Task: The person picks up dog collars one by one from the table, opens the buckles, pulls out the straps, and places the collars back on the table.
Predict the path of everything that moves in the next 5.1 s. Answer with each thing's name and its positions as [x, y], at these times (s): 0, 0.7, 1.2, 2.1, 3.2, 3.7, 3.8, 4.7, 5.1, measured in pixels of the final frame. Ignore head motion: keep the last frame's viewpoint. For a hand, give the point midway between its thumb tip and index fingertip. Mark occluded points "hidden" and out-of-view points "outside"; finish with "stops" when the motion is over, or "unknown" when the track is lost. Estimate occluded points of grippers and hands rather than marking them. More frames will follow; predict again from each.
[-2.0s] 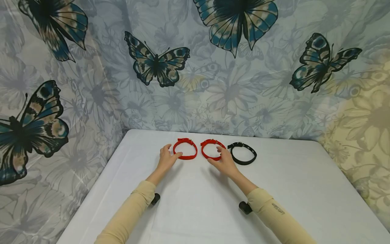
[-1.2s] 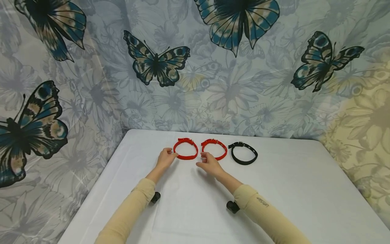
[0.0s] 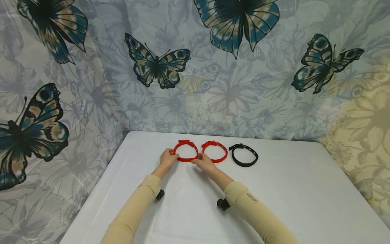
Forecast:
red dog collar: [186, 151] [187, 154] [188, 156] [195, 160] [206, 177] [207, 181] stops
left hand: [180, 153] [182, 157] [184, 159] [192, 169] [200, 184] [201, 187] stops
right hand: [200, 158] [201, 158] [203, 159] [210, 166] [220, 184] [221, 188] [221, 188] [225, 187] [225, 188]

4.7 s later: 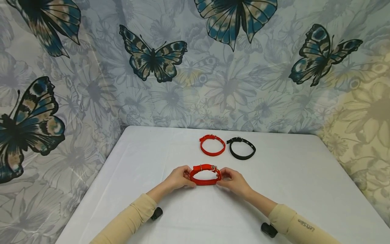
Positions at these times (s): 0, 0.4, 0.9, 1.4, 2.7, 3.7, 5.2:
left hand: [199, 181] [199, 181] [200, 180] [199, 181] [200, 176] [200, 177] [202, 173]

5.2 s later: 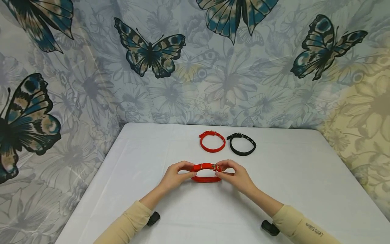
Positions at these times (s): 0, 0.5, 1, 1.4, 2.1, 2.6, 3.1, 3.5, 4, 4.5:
left hand: [202, 171] [201, 171] [204, 170] [205, 170] [204, 171] [207, 171] stops
right hand: [222, 170] [221, 170] [221, 170] [221, 171] [216, 170] [216, 170] [216, 172] [212, 173] stops

